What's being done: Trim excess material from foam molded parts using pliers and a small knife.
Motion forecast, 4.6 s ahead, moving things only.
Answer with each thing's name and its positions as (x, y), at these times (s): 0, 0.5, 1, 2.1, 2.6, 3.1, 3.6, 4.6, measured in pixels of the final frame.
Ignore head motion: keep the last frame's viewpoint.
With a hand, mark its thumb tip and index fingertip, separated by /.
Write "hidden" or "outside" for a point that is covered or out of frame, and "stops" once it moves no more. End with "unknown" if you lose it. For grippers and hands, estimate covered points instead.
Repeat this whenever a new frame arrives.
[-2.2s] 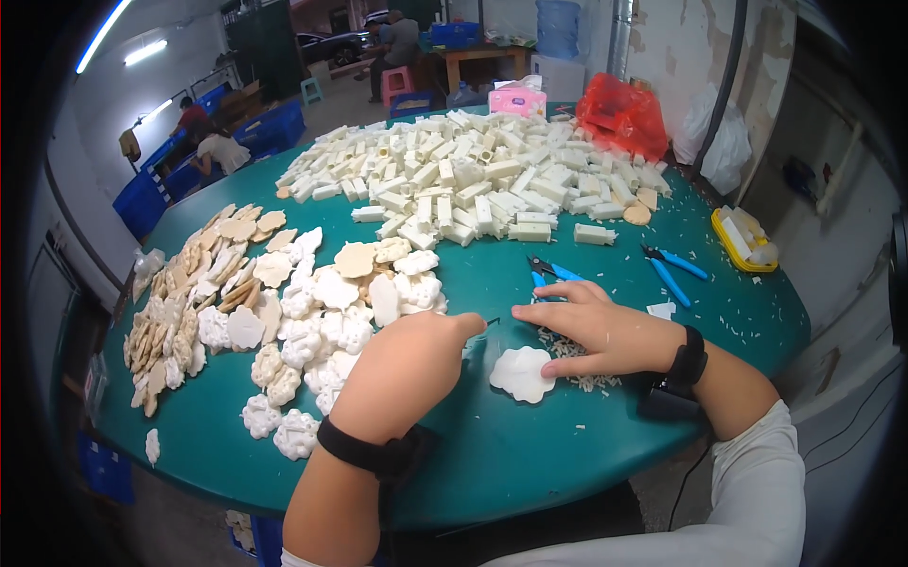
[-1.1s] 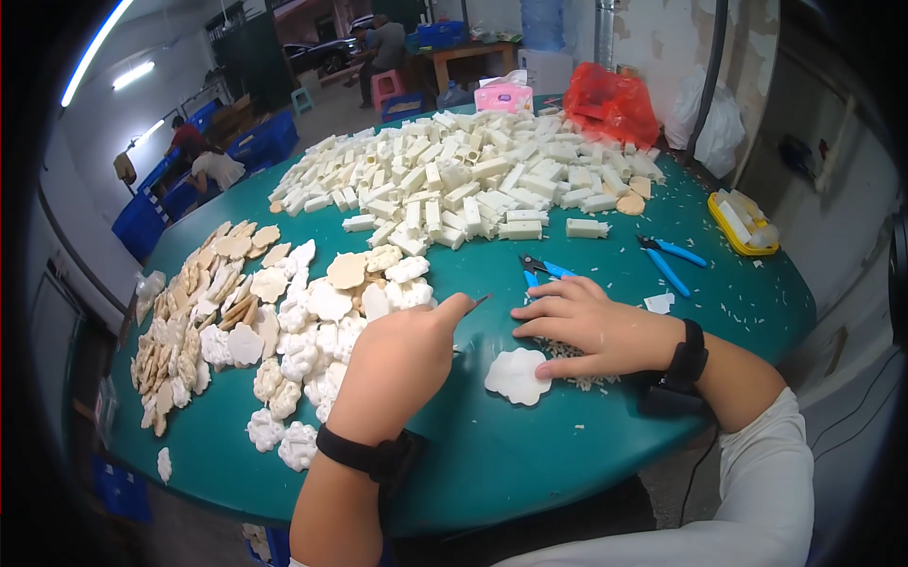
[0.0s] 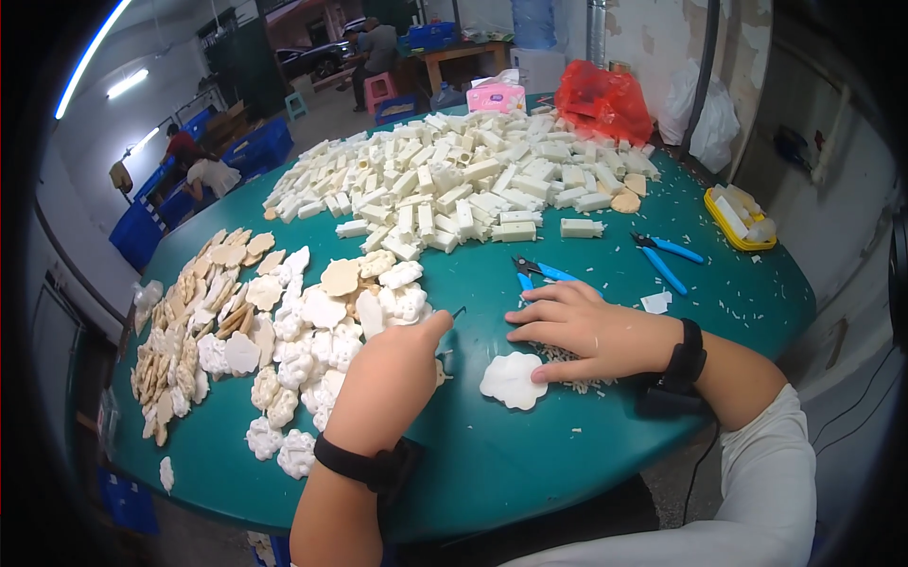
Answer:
small blue-handled knife: (455, 315) (448, 312) (445, 316) (441, 307) (451, 316) (456, 297) (429, 263) (477, 565)
left hand: (421, 351)/(437, 333) (425, 346)/(435, 326) (419, 348)/(431, 327) (416, 336)/(428, 319) (423, 339)/(433, 325) (443, 309)/(432, 305) (429, 277)/(417, 284) outside

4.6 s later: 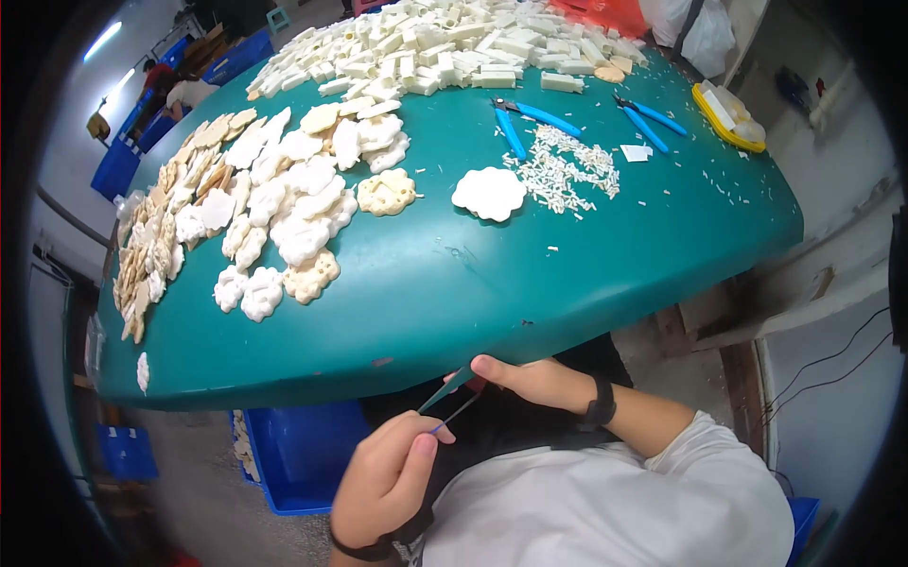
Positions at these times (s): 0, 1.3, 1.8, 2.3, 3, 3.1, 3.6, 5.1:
small blue-handled knife: (443, 424) (447, 408) (449, 424) (451, 426) (453, 419) (453, 420) (452, 414) (398, 398)
left hand: (432, 438)/(441, 436) (447, 417)/(451, 421) (456, 436)/(452, 440) (457, 435)/(455, 432) (459, 428)/(459, 428) (459, 429)/(461, 430) (458, 422)/(461, 430) (412, 398)/(405, 405)
right hand: (471, 362)/(457, 375) (502, 353)/(455, 368) (500, 355)/(446, 371) (485, 418)/(488, 414) (490, 393)/(434, 329) (487, 392)/(435, 329) (475, 377)/(432, 330) (441, 359)/(422, 316)

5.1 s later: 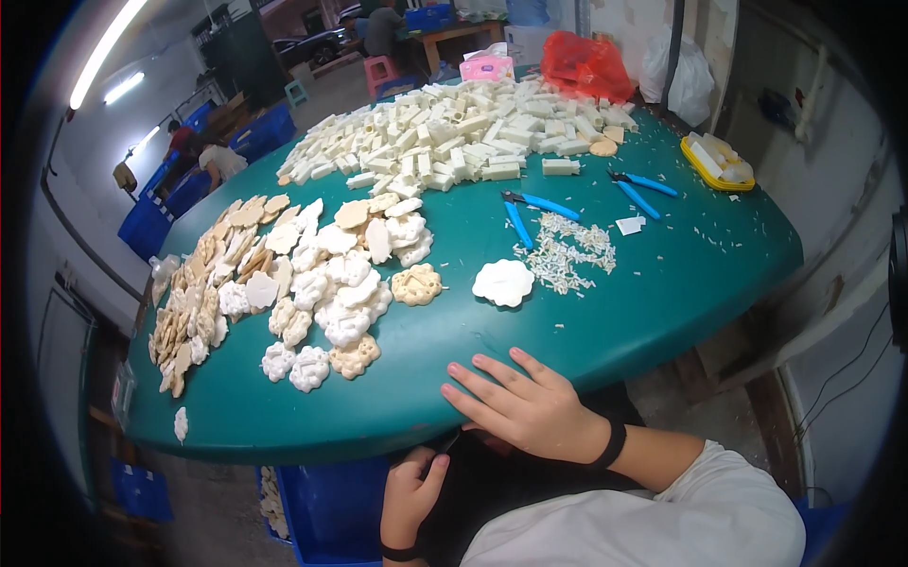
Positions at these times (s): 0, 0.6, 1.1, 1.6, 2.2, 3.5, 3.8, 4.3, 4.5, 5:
small blue-handled knife: (433, 458) (431, 455) (357, 424) (389, 205) (410, 243) (438, 214) (442, 216) (450, 219) (452, 220) (400, 195)
white flower-shaped foam part: (504, 283) (504, 283) (504, 283) (507, 298) (473, 202) (480, 195) (482, 189) (498, 178) (497, 178) (505, 162)
left hand: (445, 457)/(439, 464) (437, 456)/(433, 468) (356, 400)/(387, 422) (383, 174)/(392, 185) (415, 212)/(425, 235) (432, 220)/(446, 222) (437, 221)/(448, 223) (444, 228)/(451, 225) (447, 229)/(453, 226) (398, 192)/(410, 199)
right hand: (470, 421)/(453, 386) (477, 413)/(453, 390) (507, 344)/(491, 300) (498, 300)/(503, 287) (480, 218)/(483, 223) (480, 204)/(470, 193) (482, 207)/(473, 193) (493, 200)/(501, 179) (494, 201)/(501, 179) (494, 177)/(503, 156)

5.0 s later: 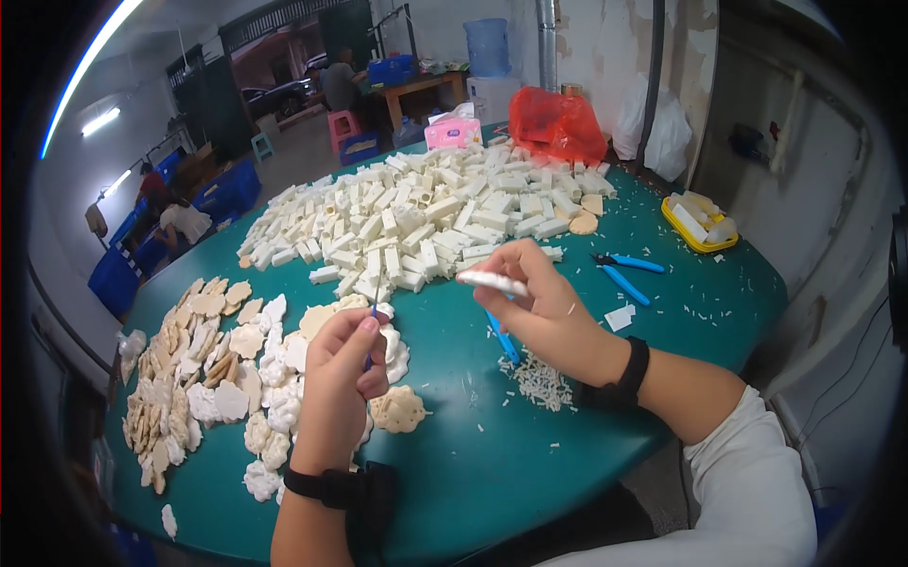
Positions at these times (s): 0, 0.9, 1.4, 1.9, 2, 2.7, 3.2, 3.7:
small blue-handled knife: (373, 320) (403, 414) (399, 392) (419, 364) (418, 350) (410, 340) (410, 338) (417, 337)
white flower-shaped foam part: (492, 283) (480, 398) (478, 391) (493, 392) stops
beige flower-shaped foam part: (397, 410) (404, 408) (427, 373) (461, 322) (466, 317) (471, 317) (476, 311) (485, 304)
left hand: (371, 319)/(385, 322) (411, 437)/(392, 393) (406, 405)/(383, 399) (429, 356)/(438, 336) (421, 350)/(429, 328) (416, 349)/(414, 356) (414, 348)/(410, 358) (419, 345)/(414, 368)
right hand: (479, 295)/(487, 267) (499, 443)/(467, 390) (477, 419)/(467, 360) (462, 341)/(442, 331) (468, 334)/(446, 312) (477, 344)/(450, 302) (480, 337)/(458, 294) (493, 325)/(466, 288)

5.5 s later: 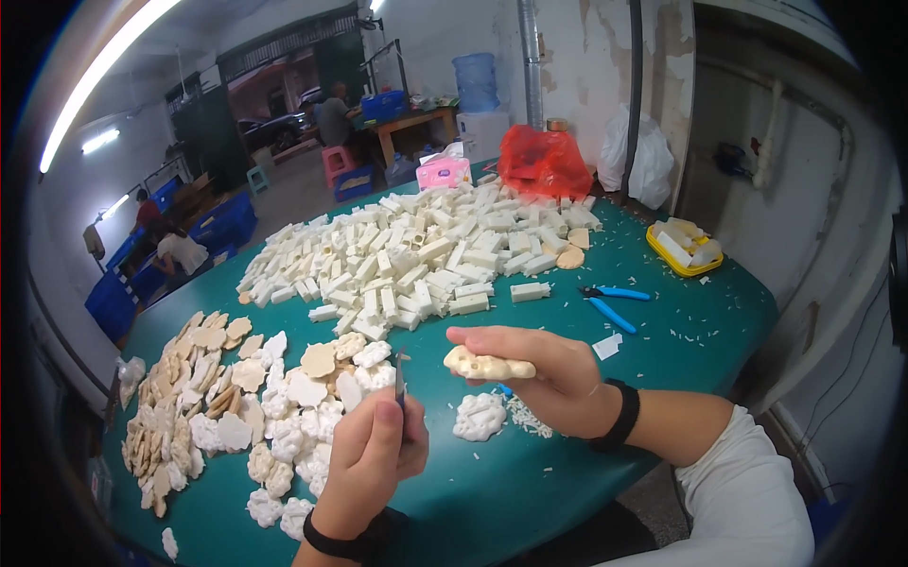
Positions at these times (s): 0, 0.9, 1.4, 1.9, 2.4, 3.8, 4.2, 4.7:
small blue-handled knife: (400, 397) (459, 440) (459, 437) (459, 431) (501, 461) (407, 406) stops
beige flower-shaped foam part: (488, 366) (504, 398) (501, 396) (499, 387) (568, 276) (484, 378) (473, 390) (473, 392)
left hand: (413, 407)/(416, 428) (454, 434)/(460, 468) (455, 433)/(458, 466) (454, 430)/(455, 469) (492, 457)/(471, 487) (428, 402)/(440, 420) (442, 407)/(440, 403) (441, 410)/(441, 403)
right hand: (497, 370)/(470, 336) (480, 405)/(454, 348) (485, 405)/(465, 358) (478, 397)/(471, 353) (524, 306)/(526, 269) (468, 403)/(463, 319) (475, 418)/(447, 322) (479, 420)/(449, 330)

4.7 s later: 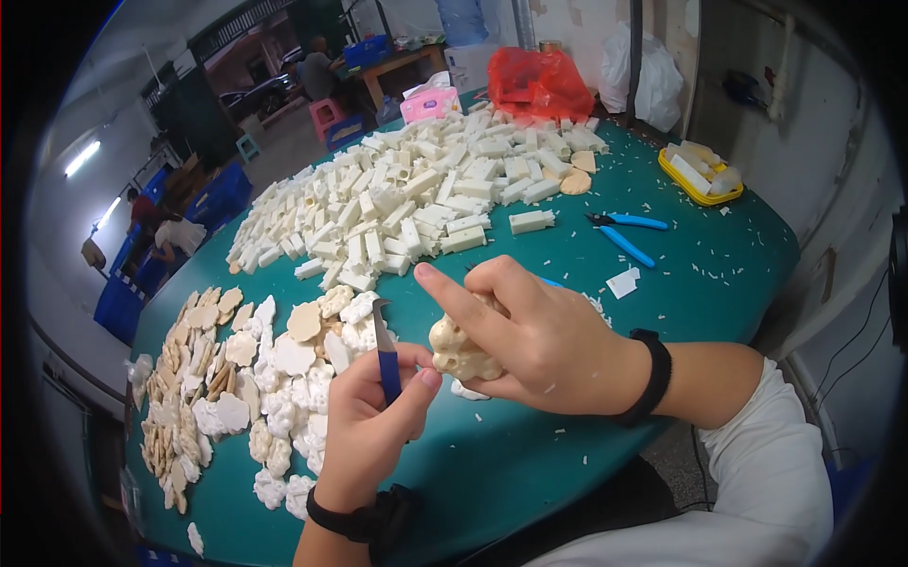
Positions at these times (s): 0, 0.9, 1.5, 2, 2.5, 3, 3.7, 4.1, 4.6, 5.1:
small blue-handled knife: (389, 369) (371, 349) (411, 373) stops
beige flower-shaped foam part: (465, 349) (492, 277) (512, 280) (497, 308) (490, 380) (492, 307) (487, 331) (498, 313) (489, 312) (489, 326)
blue-handled cutting pliers: (559, 286) (559, 286) (489, 286) (425, 307) (403, 360) (403, 363) (432, 382) (400, 360) (391, 361) (410, 371)
left hand: (430, 372)/(431, 362) (398, 358)/(399, 356) (392, 372)/(395, 354) (434, 362)/(415, 321) (449, 366)/(422, 352) (416, 403)/(386, 341) (441, 407)/(411, 361) (438, 398)/(400, 348) (406, 390)/(394, 335) (422, 405)/(406, 347)
right hand: (477, 379)/(427, 276) (486, 309)/(471, 241) (532, 292)/(517, 269) (471, 324)/(461, 279) (461, 412)/(436, 357) (478, 329)/(451, 248) (469, 354)/(438, 274) (451, 332)/(439, 295) (457, 356)/(454, 338) (458, 376)/(456, 351)

